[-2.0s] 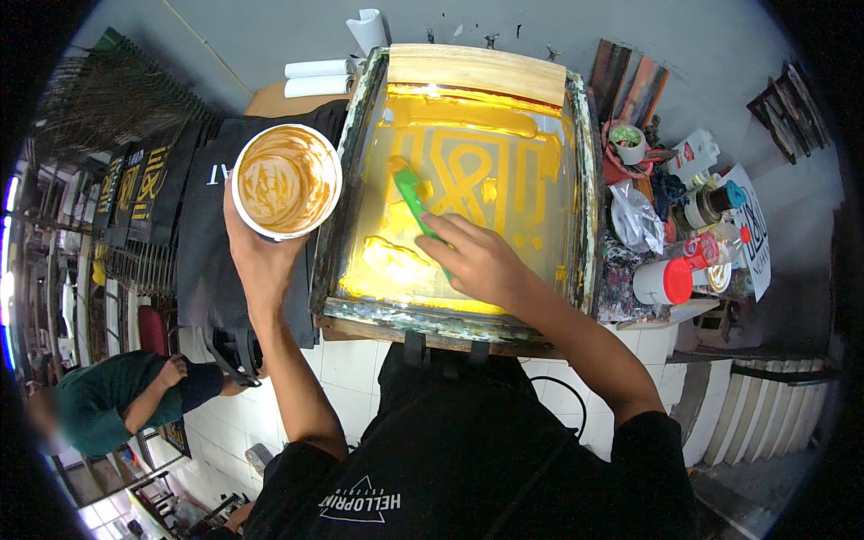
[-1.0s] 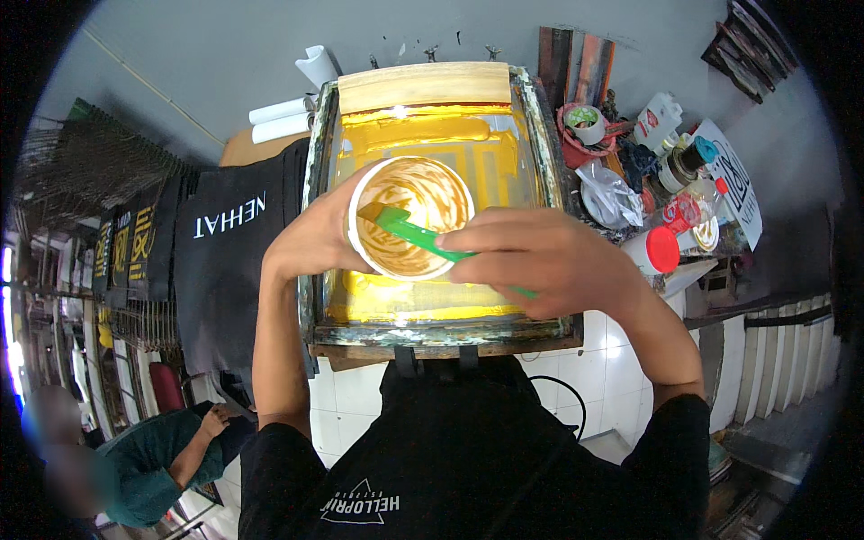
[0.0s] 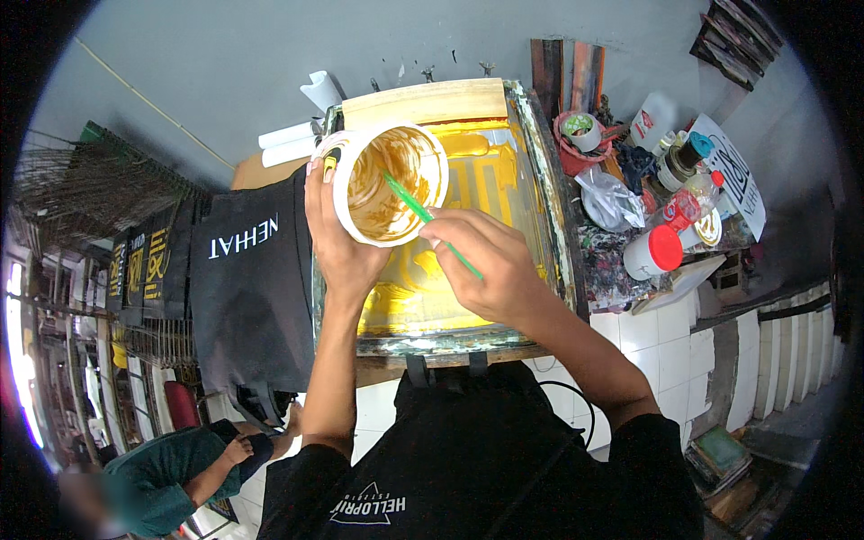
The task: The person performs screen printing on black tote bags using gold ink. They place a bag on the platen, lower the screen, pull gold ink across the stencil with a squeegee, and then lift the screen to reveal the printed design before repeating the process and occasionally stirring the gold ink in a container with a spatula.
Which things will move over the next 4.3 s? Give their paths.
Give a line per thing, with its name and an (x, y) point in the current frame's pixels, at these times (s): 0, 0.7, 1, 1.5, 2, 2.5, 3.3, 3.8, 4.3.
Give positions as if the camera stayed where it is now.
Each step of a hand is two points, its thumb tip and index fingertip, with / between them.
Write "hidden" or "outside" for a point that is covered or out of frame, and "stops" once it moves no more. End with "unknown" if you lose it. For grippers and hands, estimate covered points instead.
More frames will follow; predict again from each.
white plastic tub of gold ink: (387, 182) (321, 155) (320, 161) (349, 173) (381, 227) (391, 234) (375, 192) stops
green-handled spatula: (423, 215) (381, 201) (426, 187) (421, 213) (451, 189) (450, 191) (427, 189) (392, 189) (377, 204)
left hand: (403, 213)/(333, 167) (362, 179)/(274, 174) (354, 186)/(274, 165) (365, 199)/(308, 167) (339, 280)/(373, 185) (345, 291)/(383, 193) (379, 243)/(336, 157) (388, 231)/(331, 157) (388, 231)/(333, 158)
right hand: (438, 242)/(433, 228) (410, 212)/(402, 204) (478, 213)/(467, 198) (446, 231)/(439, 220) (502, 194)/(486, 191) (489, 191)/(472, 190) (467, 222)/(445, 207) (435, 241)/(411, 223) (436, 251)/(409, 237)

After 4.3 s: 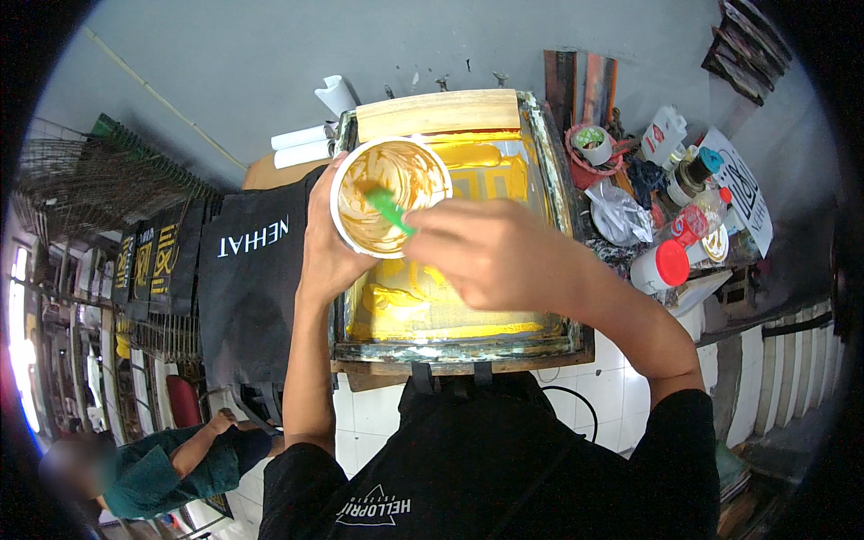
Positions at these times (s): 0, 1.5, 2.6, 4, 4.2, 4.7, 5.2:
white plastic tub of gold ink: (390, 196) (380, 200) (381, 210) (385, 204) (386, 202) (381, 203) (354, 205)
green-handled spatula: (391, 213) (405, 212) (376, 231) (426, 219) (408, 241) (366, 236) (515, 193)
left hand: (400, 239)/(348, 164) (393, 241)/(333, 171) (388, 247)/(339, 176) (397, 240)/(339, 178) (399, 239)/(338, 177) (394, 242)/(333, 180) (367, 240)/(316, 186)
right hand: (448, 262)/(422, 247) (447, 259)/(426, 242) (429, 284)/(413, 273) (449, 254)/(436, 240) (437, 268)/(421, 258) (399, 279)/(379, 266) (583, 209)/(572, 201)

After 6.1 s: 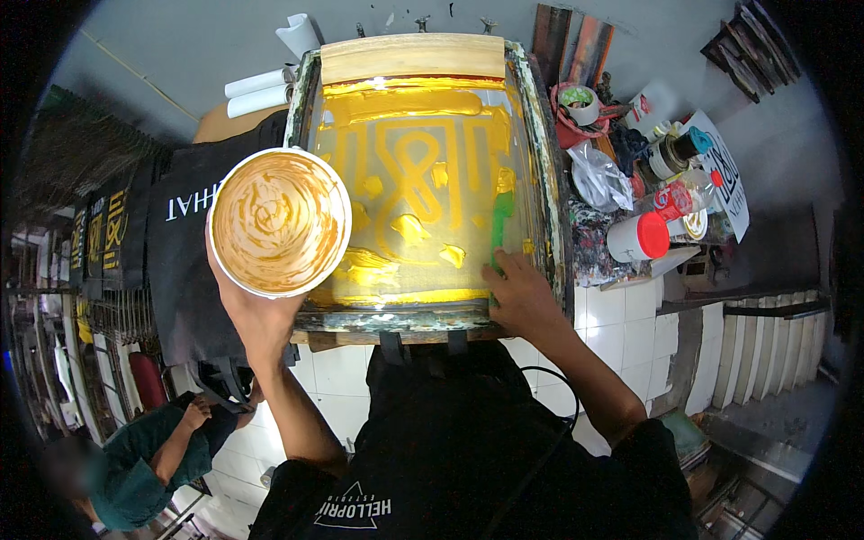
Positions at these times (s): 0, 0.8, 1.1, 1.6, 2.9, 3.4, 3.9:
white plastic tub of gold ink: (279, 223) (314, 205) (377, 198) (408, 185) (395, 158) (307, 168) (310, 193)
green-handled spatula: (501, 220) (527, 234) (587, 216) (417, 211) (438, 207) (529, 174) (577, 167)
left hand: (318, 266)/(221, 215) (350, 254)/(260, 183) (387, 248)/(334, 165) (402, 245)/(371, 136) (398, 203)/(342, 119) (329, 210)/(263, 153) (333, 257)/(266, 175)
right hand: (499, 296)/(491, 275) (575, 248)/(571, 244) (654, 254)/(649, 239) (480, 287)/(449, 266) (468, 236)/(453, 215) (588, 205)/(576, 186) (637, 239)/(627, 214)

